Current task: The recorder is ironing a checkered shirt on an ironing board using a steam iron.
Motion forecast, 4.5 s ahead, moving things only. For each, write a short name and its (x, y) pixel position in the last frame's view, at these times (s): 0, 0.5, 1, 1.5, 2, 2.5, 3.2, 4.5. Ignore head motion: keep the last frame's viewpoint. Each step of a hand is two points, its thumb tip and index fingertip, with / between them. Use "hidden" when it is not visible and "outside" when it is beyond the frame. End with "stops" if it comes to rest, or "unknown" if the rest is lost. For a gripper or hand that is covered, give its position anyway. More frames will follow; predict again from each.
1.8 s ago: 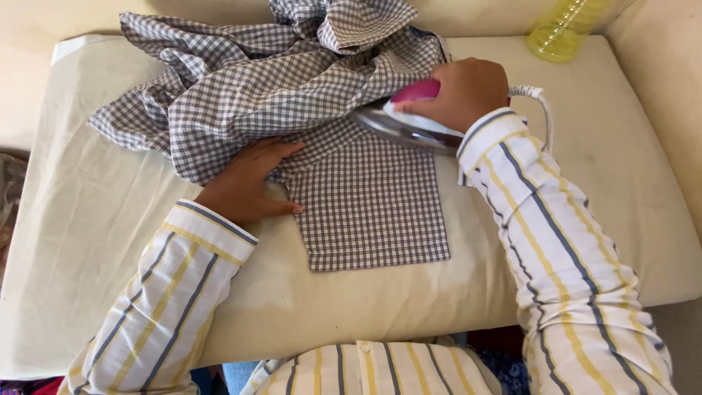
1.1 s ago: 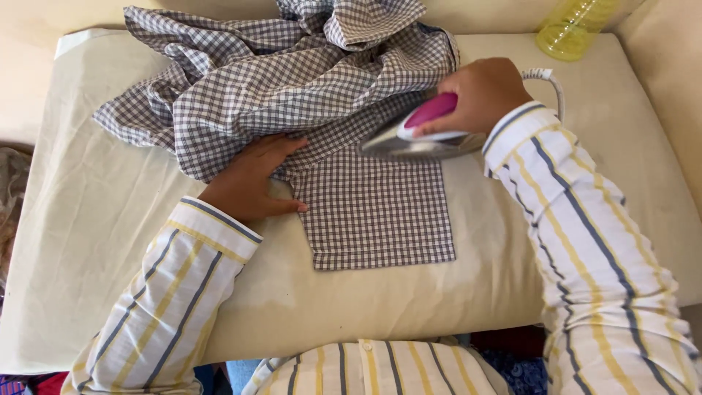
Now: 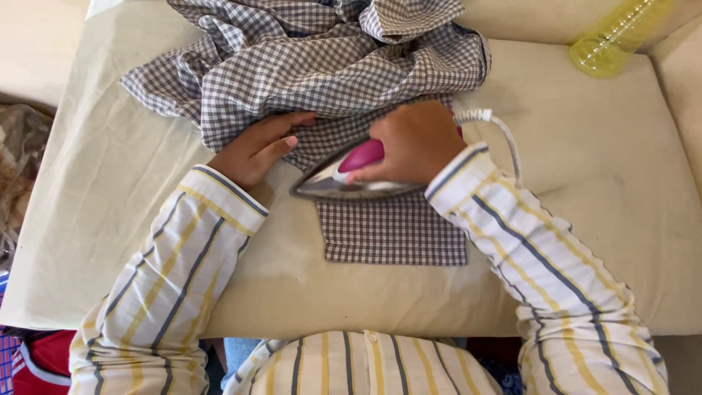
white and pink steam iron: (375, 165) (392, 230) (408, 230) (449, 213) (445, 136) (437, 153) (465, 130) (361, 141)
left hand: (289, 141)/(308, 121) (303, 158)/(314, 126) (308, 168)/(317, 123) (314, 188)/(316, 116) (310, 191)/(307, 110) (310, 192)/(302, 105) (310, 191)/(299, 105) (282, 144)/(296, 114)
right hand: (351, 179)/(383, 152) (374, 263)/(403, 221) (385, 262)/(418, 222) (428, 238)/(463, 205) (414, 131)/(462, 117) (409, 165)/(449, 140) (444, 148)/(458, 103) (335, 157)/(375, 118)

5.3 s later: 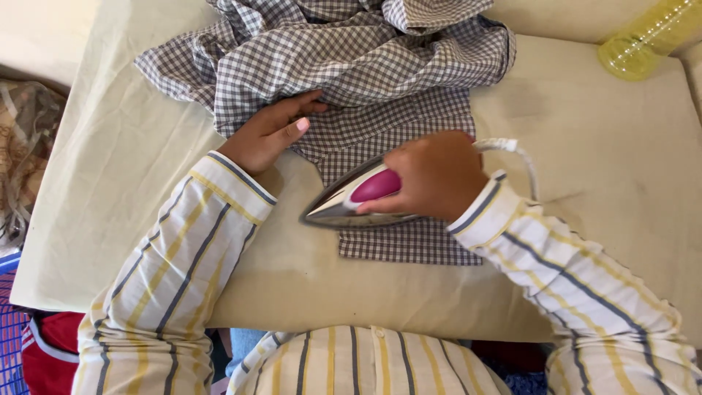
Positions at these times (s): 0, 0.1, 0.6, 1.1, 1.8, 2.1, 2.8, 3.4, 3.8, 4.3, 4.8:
white and pink steam iron: (388, 189) (378, 196) (446, 233) (416, 246) (452, 197) (434, 146) (474, 138) (409, 145) (415, 157) (428, 183) (440, 226)
left hand: (303, 122)/(319, 93) (304, 123)/(318, 93) (319, 157)/(324, 97) (323, 171)/(321, 95) (319, 180)/(320, 91) (316, 182)/(315, 92) (315, 185)/(318, 91) (296, 133)/(318, 93) (296, 137)/(318, 93) (303, 137)/(320, 91) (303, 142)/(318, 94)
right hand: (363, 213)/(400, 175) (353, 227)/(389, 187) (422, 261)/(465, 230) (391, 277)/(426, 240) (423, 207)/(470, 192) (410, 141)/(453, 128) (451, 142)/(481, 116) (382, 156)/(428, 129) (390, 174)/(429, 141) (402, 206)/(440, 173) (415, 256)/(457, 220)

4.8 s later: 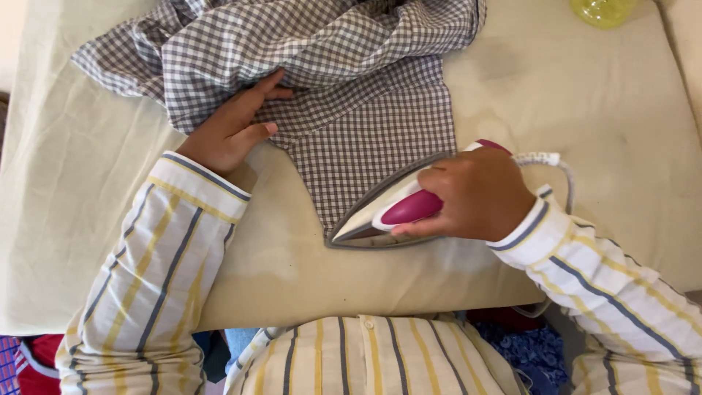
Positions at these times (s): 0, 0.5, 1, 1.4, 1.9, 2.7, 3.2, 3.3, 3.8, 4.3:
white and pink steam iron: (419, 202) (397, 230) (444, 179) (413, 120) (481, 87) (474, 122) (440, 100) (420, 105) (363, 133) (362, 204)
left hand: (269, 128)/(279, 74) (281, 137)/(280, 74) (295, 172)/(281, 70) (293, 174)/(278, 70) (292, 170)/(278, 66) (292, 171)/(278, 67) (291, 175)/(278, 70) (291, 175)/(278, 69) (269, 131)/(277, 72) (271, 130)/(275, 74)
right hand: (396, 236)/(436, 195) (376, 263)/(407, 220) (422, 192)/(463, 166) (385, 108)/(428, 96) (453, 69)/(505, 66) (456, 139)/(485, 101) (409, 104)/(456, 78) (392, 111)/(443, 84) (340, 152)/(373, 116) (342, 236)/(372, 193)

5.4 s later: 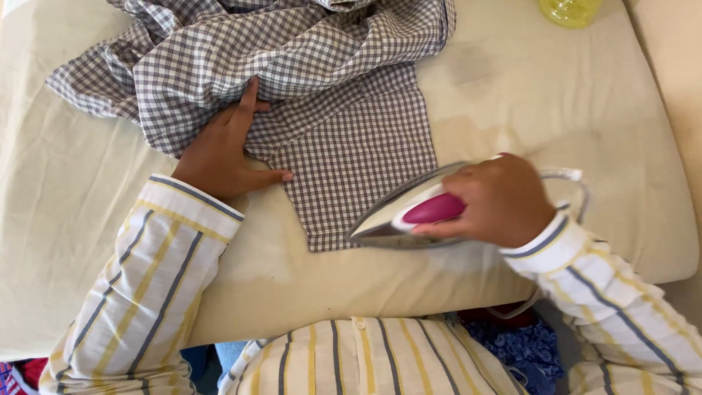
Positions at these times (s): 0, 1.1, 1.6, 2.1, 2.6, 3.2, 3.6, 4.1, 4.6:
white and pink steam iron: (439, 206) (462, 82) (464, 80) (500, 81) (578, 87) outside outside (691, 40) (691, 40)
grey checkered shirt: (287, 68) (287, 68) (287, 68) (287, 68) (287, 68) (287, 68) (287, 68) (304, 43) (303, 55)
left hand: (287, 183)/(249, 81) (286, 182)/(248, 71) (284, 179)/(249, 70) (282, 176)/(251, 71) (276, 166)/(289, 115) (260, 147)/(281, 114) (266, 146)/(281, 108) (242, 110)/(247, 89) (351, 162)/(351, 140)
right hand: (419, 231)/(453, 196) (428, 63)/(480, 58) (431, 67)/(482, 57) (479, 63)/(519, 60) (585, 63)/(605, 76) outside outside outside (336, 188)/(324, 80)

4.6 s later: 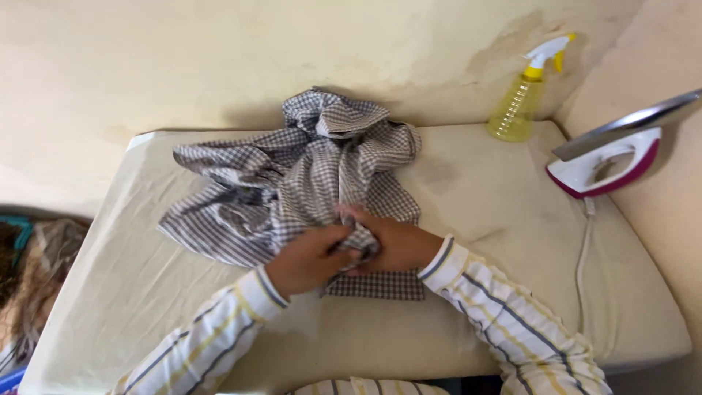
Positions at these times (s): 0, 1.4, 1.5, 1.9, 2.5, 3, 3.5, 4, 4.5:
grey checkered shirt: (318, 192) (391, 199) (382, 185) (380, 177) (367, 185) (365, 204) (360, 180) (362, 181) (380, 187)
left hand: (355, 259)/(356, 243) (364, 278)/(383, 251) (365, 272)/(376, 256) (324, 233)/(329, 214) (286, 192)/(291, 184) (262, 192)/(272, 183) (252, 185)/(242, 166) (259, 190)/(242, 164) (242, 177)/(239, 166)
right hand: (344, 279)/(336, 202) (408, 175)/(402, 152) (411, 147)/(385, 116) (414, 165)/(408, 122) (424, 223)/(412, 194) (368, 280)/(356, 255) (456, 161)/(454, 146) (441, 164)/(436, 152) (508, 152)/(505, 137)

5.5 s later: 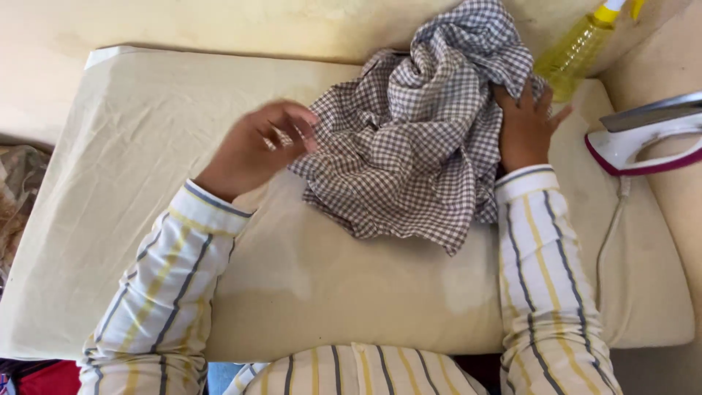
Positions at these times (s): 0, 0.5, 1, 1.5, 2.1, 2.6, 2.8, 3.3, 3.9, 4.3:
white and pink steam iron: (649, 136) (649, 136) (649, 136) (649, 136) (649, 136) (649, 136) (649, 136) (649, 136) (649, 136) (690, 124)
grey checkered shirt: (417, 134) (422, 135) (423, 123) (421, 116) (407, 151) (403, 150) (402, 150) (403, 153) (401, 156) (392, 148)
left hand: (315, 153)/(320, 120) (295, 139)/(295, 141) (306, 145)/(301, 164) (307, 140)/(303, 159) (309, 169)/(304, 153) (295, 149)/(295, 146) (289, 155)/(307, 152) (292, 174)/(307, 145) (301, 163)/(293, 127) (305, 162)/(300, 139)
right hand: (510, 123)/(497, 91) (445, 174)/(475, 163) (436, 144)/(444, 153) (351, 206)/(351, 199) (405, 161)/(403, 143) (343, 272)/(347, 245) (331, 275)/(333, 269) (339, 265)/(333, 215) (628, 116)/(664, 102) outside

